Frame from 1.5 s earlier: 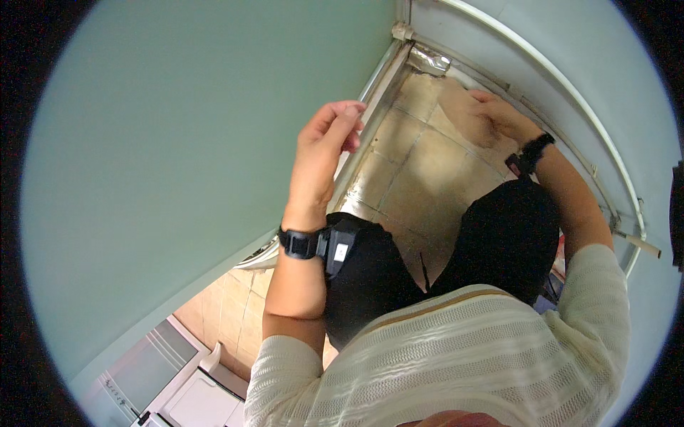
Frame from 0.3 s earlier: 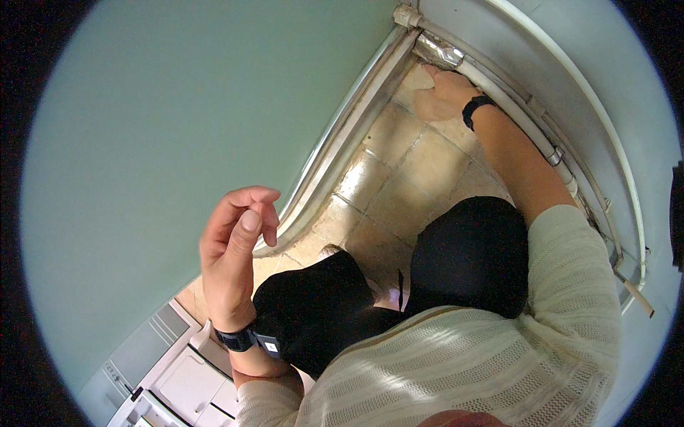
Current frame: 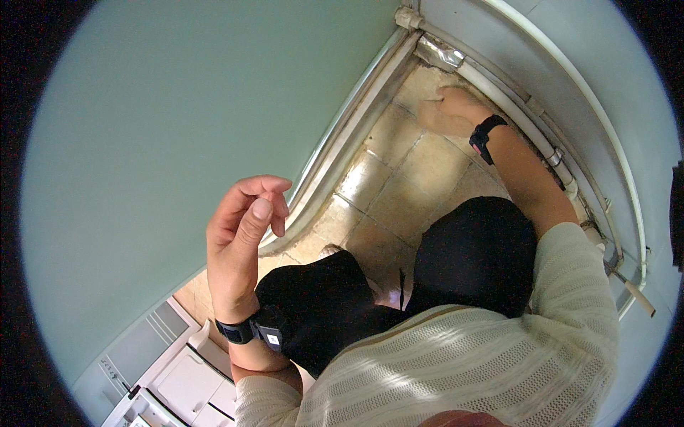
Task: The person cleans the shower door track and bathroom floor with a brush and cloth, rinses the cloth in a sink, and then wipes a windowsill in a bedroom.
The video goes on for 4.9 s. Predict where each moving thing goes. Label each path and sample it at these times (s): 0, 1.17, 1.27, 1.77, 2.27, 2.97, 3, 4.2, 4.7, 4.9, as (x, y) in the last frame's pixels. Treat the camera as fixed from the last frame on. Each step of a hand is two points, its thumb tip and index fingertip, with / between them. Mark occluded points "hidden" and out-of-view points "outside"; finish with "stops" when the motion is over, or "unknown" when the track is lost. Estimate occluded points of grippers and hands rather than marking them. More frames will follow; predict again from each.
beige cloth: (439, 115) (396, 142) (400, 171) (416, 166) (409, 112) (410, 87) (407, 84) (394, 90) (315, 213) (309, 205)
left hand: (267, 199)/(283, 186) (284, 194)/(299, 180) (282, 191)/(296, 178) (276, 188)/(295, 173) (254, 216)/(276, 192) (197, 222)/(223, 192) (195, 231)/(220, 200) (251, 250)/(262, 243) (277, 246)/(287, 244) (307, 224)/(320, 220)
right hand: (439, 102)/(437, 85) (408, 152)/(396, 145) (408, 174)/(398, 168) (431, 174)/(413, 177) (401, 107)/(391, 89) (399, 64)/(397, 64) (394, 64)/(394, 64) (383, 76)/(392, 58) (316, 201)/(319, 192) (314, 190)/(309, 193)

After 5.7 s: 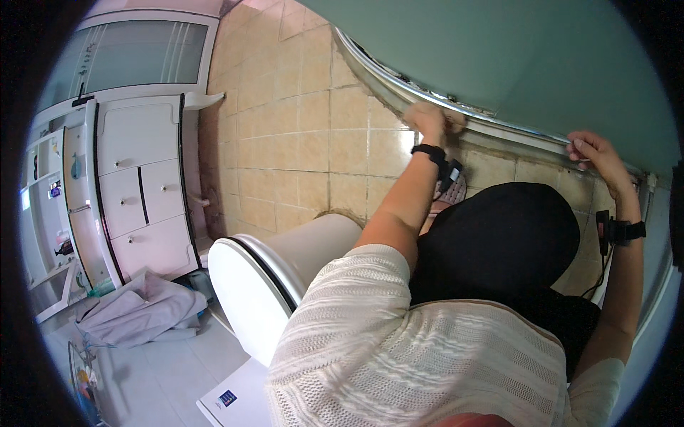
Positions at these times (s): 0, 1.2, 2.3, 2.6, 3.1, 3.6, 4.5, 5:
beige cloth: (444, 120) (480, 139) (427, 103) (393, 76) (417, 111) (445, 121) (424, 103) (474, 132)
left hand: (430, 101)/(430, 102) (477, 125)/(482, 131) (422, 107)/(424, 95) (395, 82)/(393, 75) (438, 117)/(433, 107) (434, 125)/(444, 112) (424, 100)/(417, 97) (470, 130)/(463, 123)
right hand: (578, 139)/(571, 139) (576, 169)/(571, 166) (555, 160)/(551, 157) (553, 155)/(550, 152) (545, 133)/(536, 133) (570, 137)/(561, 139) (565, 144)/(558, 148) (571, 147)/(563, 150)

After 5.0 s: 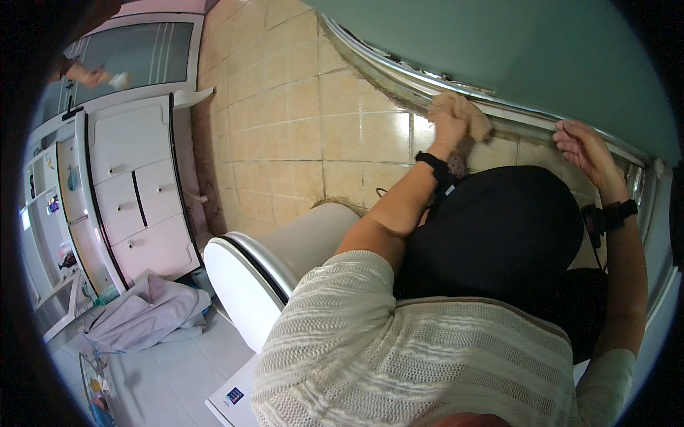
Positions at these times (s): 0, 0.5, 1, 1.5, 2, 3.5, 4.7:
beige cloth: (462, 111) (444, 105) (489, 119) (481, 131) (450, 134) (541, 130) (554, 138)
wooden-handled scrub brush: (108, 78) (108, 78) (108, 78) (108, 78) (108, 78) (377, 110) (351, 112)
left hand: (457, 109)/(449, 103) (459, 103)/(438, 91) (482, 110)/(473, 103) (470, 131)/(478, 111) (440, 135)/(446, 124) (378, 104)/(381, 96) (356, 103)/(367, 117)
right hand: (568, 121)/(560, 125) (584, 137)/(575, 140) (584, 133)/(576, 134) (568, 133)/(563, 139) (556, 138)/(551, 143) (563, 114)/(552, 115) (568, 121)/(558, 122)

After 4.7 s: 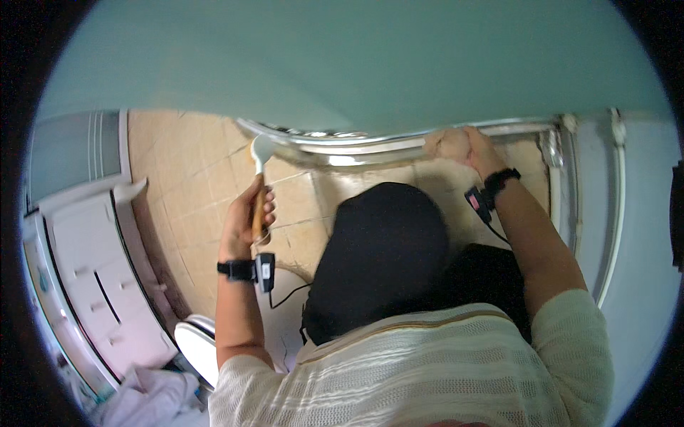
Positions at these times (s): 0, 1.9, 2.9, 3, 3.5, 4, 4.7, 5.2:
beige cloth: (449, 144) (517, 134) (422, 144) (412, 148) (491, 138) (360, 169) (301, 150) (272, 173)
wooden-handled scrub brush: (260, 184) (334, 163) (330, 166) (327, 170) (349, 174) (299, 194) (235, 185) (237, 197)
left hand: (254, 181)/(266, 191) (295, 208)/(304, 197) (315, 189)/(315, 180) (313, 196)/(313, 184) (320, 207)/(322, 189) (300, 211)/(300, 200) (256, 181)/(265, 178) (256, 188)/(260, 187)
right hand: (458, 123)/(450, 127) (515, 118)/(515, 108) (427, 137)/(432, 133) (427, 139)/(429, 136) (493, 122)/(484, 121) (373, 159)/(369, 153) (313, 136)/(298, 138) (272, 140)/(262, 156)

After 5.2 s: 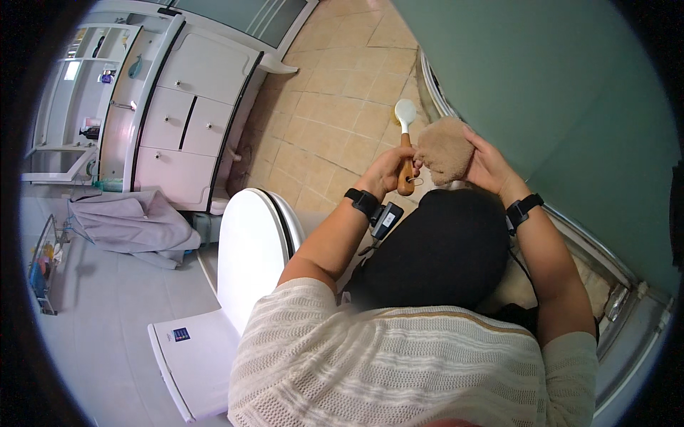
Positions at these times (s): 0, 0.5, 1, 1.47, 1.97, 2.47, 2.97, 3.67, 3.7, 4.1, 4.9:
beige cloth: (445, 149) (493, 185) (499, 196) (545, 243) (537, 242) (470, 122) (319, 21) (371, 10) (373, 10) (369, 7) (401, 6)
wooden-handled scrub brush: (406, 142) (323, 196) (299, 203) (316, 205) (325, 207) (319, 199) (224, 143) (224, 22) (228, 19) outside outside
left hand: (417, 149)/(419, 151) (331, 209)/(331, 210) (308, 220)/(303, 214) (320, 223)/(313, 216) (328, 223)/(323, 220) (314, 214)/(311, 214) (213, 151)/(227, 153) (211, 24)/(223, 29) (215, 21)/(227, 26) outside outside
right hand: (467, 128)/(445, 131) (497, 184)/(492, 172) (505, 203)/(500, 192) (549, 243)/(543, 234) (542, 242)/(537, 237) (483, 120)/(476, 100) (317, 11)/(329, 9) outside/(386, 5) outside/(389, 5) outside/(384, 6) outside/(413, 5)

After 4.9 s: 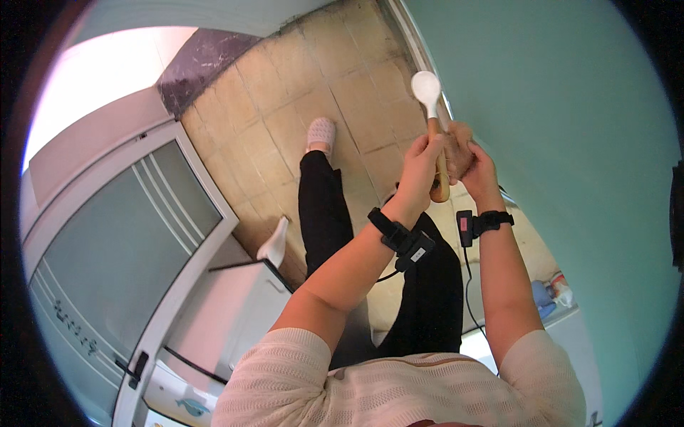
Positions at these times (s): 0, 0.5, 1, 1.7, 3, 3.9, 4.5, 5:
beige cloth: (458, 149) (428, 61) outside outside (416, 35) (406, 30) (346, 16) (435, 12)
wooden-handled scrub brush: (434, 128) (402, 32) (357, 10) (326, 10) (346, 3) (331, 0) (294, 0) outside
left hand: (437, 131)/(444, 138) (403, 31)/(411, 40) (358, 0)/(367, 3) (323, 3)/(329, 5) outside outside outside outside
right hand: (474, 138)/(459, 131) (426, 60)/(430, 52) (410, 21)/(404, 7) outside (422, 56)/(421, 44) (442, 45)/(419, 17) (397, 6)/outside (440, 3)/outside

